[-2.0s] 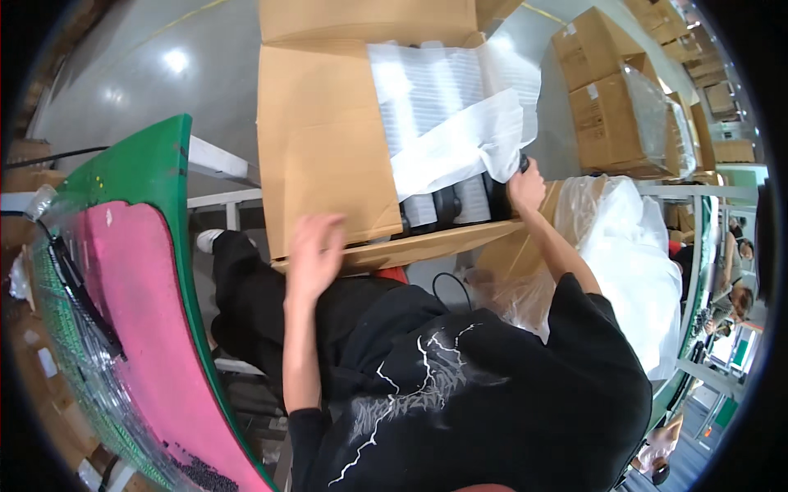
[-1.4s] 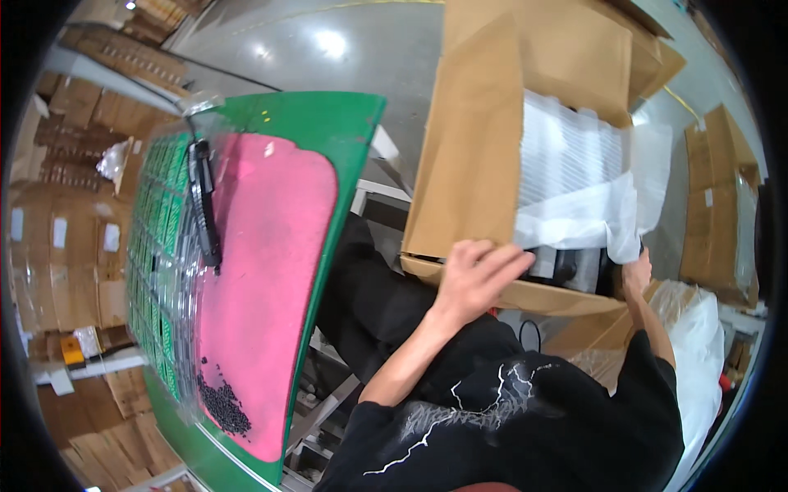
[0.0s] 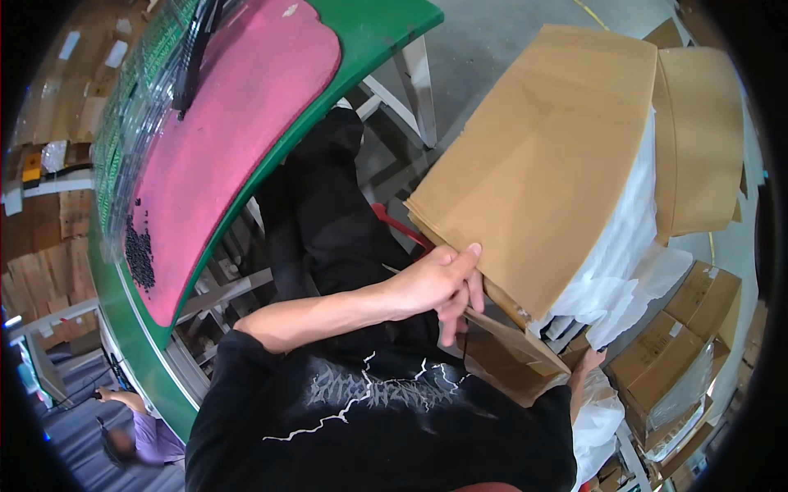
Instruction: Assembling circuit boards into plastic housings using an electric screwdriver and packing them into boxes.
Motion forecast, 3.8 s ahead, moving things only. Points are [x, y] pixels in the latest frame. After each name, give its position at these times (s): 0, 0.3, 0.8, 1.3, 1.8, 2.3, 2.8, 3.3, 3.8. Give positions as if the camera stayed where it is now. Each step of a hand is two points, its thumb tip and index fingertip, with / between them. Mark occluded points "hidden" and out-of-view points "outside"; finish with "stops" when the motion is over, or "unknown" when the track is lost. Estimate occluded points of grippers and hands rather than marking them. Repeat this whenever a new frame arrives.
open cardboard box: [573, 203] [563, 197] [519, 168] [342, 226] stops
small black-wrapped cutter blade: [602, 351] [605, 346] [602, 323] [568, 316] [500, 299] [350, 257] [142, 317] [146, 311] [146, 311]
left hand: [476, 243]/[476, 307] [447, 198]/[461, 254] [363, 186]/[356, 198] [226, 286]/[224, 238] [152, 346]/[140, 298] [339, 288]/[333, 253] [150, 321]/[145, 327] [138, 467]/[142, 455] [143, 464]/[153, 453]
right hand: [597, 339]/[602, 337] [602, 337]/[605, 337] [601, 320]/[599, 326] [582, 225]/[580, 226] [529, 152]/[531, 145] [336, 264]/[356, 204] [509, 167]/[513, 149] [578, 231]/[594, 226] [574, 238]/[591, 233]

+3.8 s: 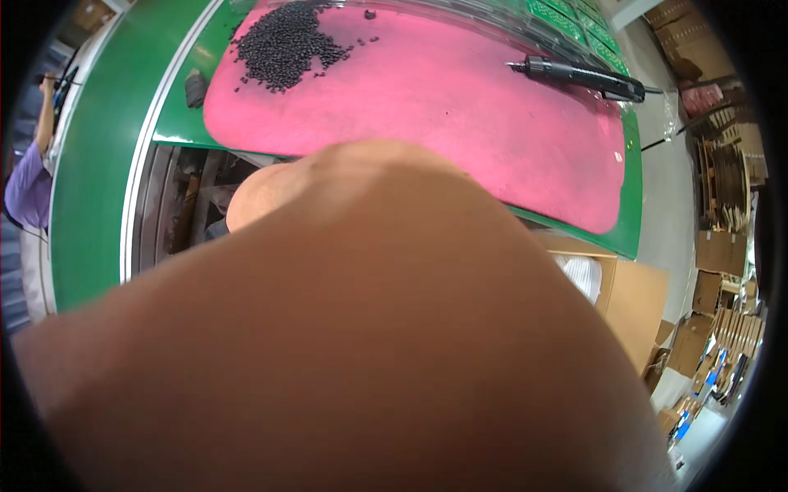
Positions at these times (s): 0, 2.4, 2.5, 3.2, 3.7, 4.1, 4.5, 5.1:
white foam sheet: [584, 274] [584, 274] [584, 274] [584, 274] [549, 353] [689, 367] [550, 283] [550, 283]
black plastic housing: hidden hidden hidden hidden hidden [522, 371] [513, 372] [595, 454]
right hand: [500, 374]/[510, 381] [497, 370]/[507, 379] [497, 374]/[506, 383] [493, 370]/[505, 381] [474, 401]/[476, 411] [666, 442]/[682, 412] [497, 364]/[494, 373] [620, 458]/[615, 445]

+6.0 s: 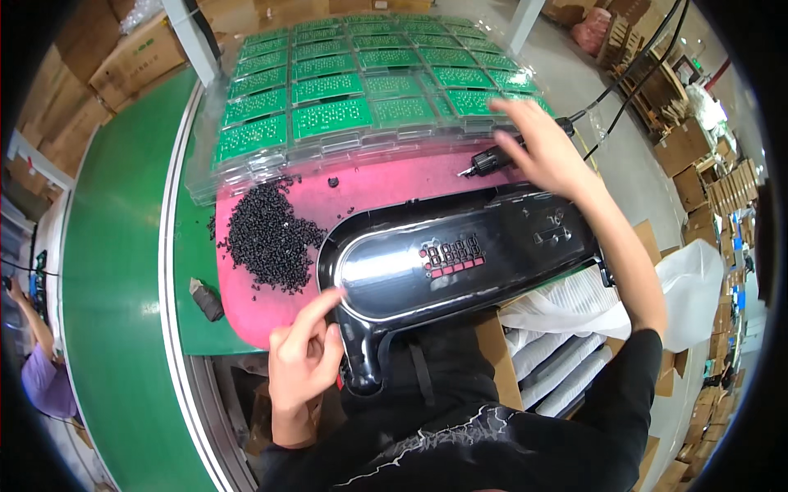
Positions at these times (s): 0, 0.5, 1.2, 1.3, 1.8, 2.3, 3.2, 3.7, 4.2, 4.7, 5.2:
green circuit board: [474, 102] [489, 102] [477, 233] [477, 263] [465, 251] [455, 250] [463, 248] stops
black electric screwdriver: [515, 149] [515, 149] [515, 149] [515, 149] [515, 149] [515, 149] [515, 149] [526, 133] [587, 200] [564, 235] [558, 226]
left hand: [331, 326]/[335, 289] [338, 308]/[348, 302] [439, 269]/[455, 198] [440, 291]/[461, 226] [427, 285]/[435, 228] [422, 287]/[425, 232] [414, 227]/[400, 202] [302, 229]/[302, 219] [443, 243]/[441, 233] [450, 247]/[454, 225] [438, 237]/[442, 230]
right hand: [504, 135]/[497, 103] [504, 91]/[495, 86] [506, 228]/[507, 201] [512, 246]/[507, 238] [505, 273]/[498, 219] [497, 268]/[488, 220] [539, 215]/[538, 168] [557, 118]/[577, 102] [673, 187]/[640, 158] [671, 257]/[645, 207] [651, 286]/[619, 207]

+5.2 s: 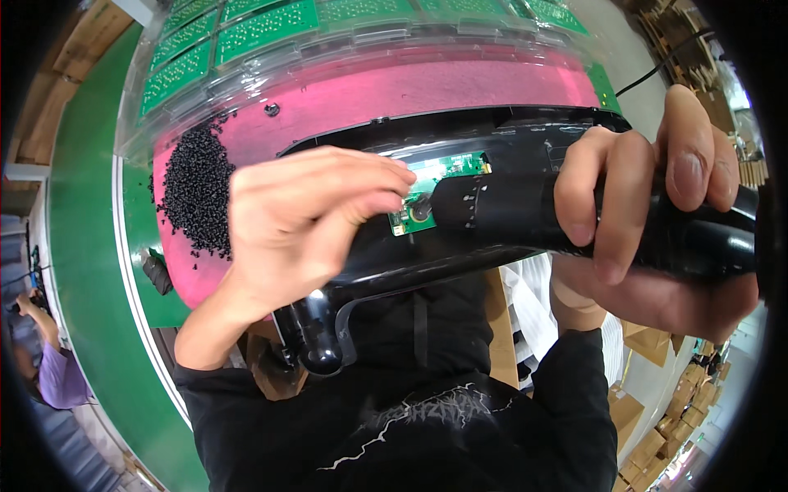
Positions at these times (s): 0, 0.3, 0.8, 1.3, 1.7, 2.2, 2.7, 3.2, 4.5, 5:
black electric screwdriver: [591, 215] [620, 158] [600, 138] [577, 117] [582, 203] [565, 202] [506, 168] [507, 144] [567, 217] [610, 199]
left hand: [384, 194]/[392, 182] [402, 199]/[407, 186] [404, 219]/[401, 204] [393, 218]/[384, 212] [413, 215]/[415, 199] [402, 192]/[420, 168] [378, 177]/[375, 165] [365, 141]/[350, 151] [413, 214]/[405, 188] [386, 177]/[409, 164]
right hand: [701, 372]/[716, 232] [727, 258]/[672, 120] [718, 169]/[625, 64] [684, 137]/[575, 45] [737, 245]/[696, 140] [741, 316]/[722, 213] [731, 282]/[645, 87] [704, 175]/[525, 47] [744, 342]/[723, 193] [736, 262]/[679, 143]

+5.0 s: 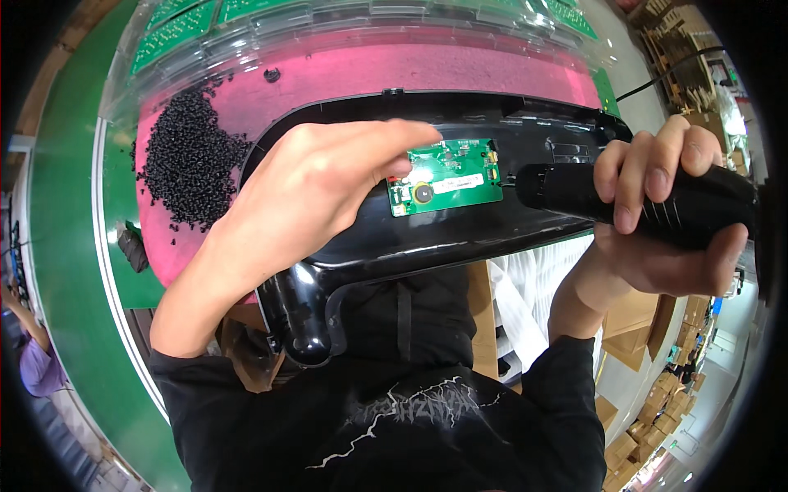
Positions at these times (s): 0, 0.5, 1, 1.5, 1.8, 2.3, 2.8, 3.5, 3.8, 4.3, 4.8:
black plastic housing: [443, 184] [443, 184] [443, 184] [443, 184] [443, 184] [443, 184] [443, 184] [443, 184] [443, 184] [443, 184] [482, 187]
green circuit board: [446, 177] [446, 177] [446, 177] [446, 177] [446, 177] [446, 177] [446, 177] [446, 177] [446, 177] [446, 177] [414, 202]
black electric screwdriver: [628, 197] [615, 175] [604, 211] [594, 222] [595, 227] [581, 233] [551, 224] [529, 200] [559, 186] [541, 56] [541, 56]
left hand: [395, 153]/[422, 141] [418, 207]/[405, 190] [417, 212]/[401, 194] [413, 203]/[414, 185] [416, 198]/[422, 195] [409, 195]/[405, 176] [385, 218]/[405, 144] [389, 214]/[406, 150] [389, 220]/[411, 150] [354, 112]/[365, 70] [203, 166]/[213, 142]
right hand: [739, 268]/[696, 153] [713, 250]/[652, 135] [743, 331]/[735, 226] [731, 357]/[728, 263] [729, 359]/[724, 270] [723, 391]/[739, 264] [703, 346]/[630, 160] [617, 390]/[484, 104] [733, 260]/[575, 101] [644, 155]/[629, 120] [624, 268]/[626, 265]

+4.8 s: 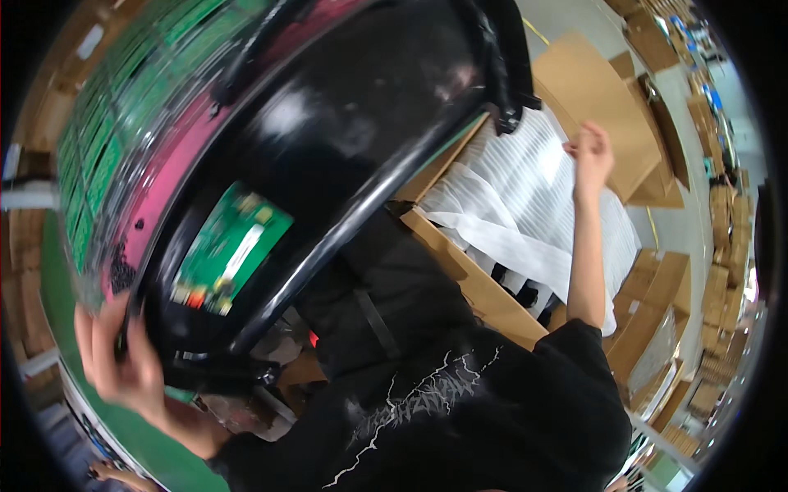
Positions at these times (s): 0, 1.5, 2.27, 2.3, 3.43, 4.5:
white foam sheet: [529, 203] [635, 230] [556, 244] [562, 252] [529, 404] [559, 433]
black plastic housing: [302, 184] [130, 412] stops
black plastic housing: hidden [492, 154] [492, 154] [492, 154] [483, 178] [574, 208]
left hand: [123, 309]/[115, 297] [289, 363]/[279, 353] [558, 305]/[563, 290] [573, 320]/[581, 306] [454, 227]/[440, 202] [541, 250]/[521, 232]
right hand: [580, 128]/[581, 123] [681, 197]/[683, 172] [552, 267]/[565, 243] [560, 269]/[575, 247] [500, 432]/[508, 422] [544, 431]/[546, 419]

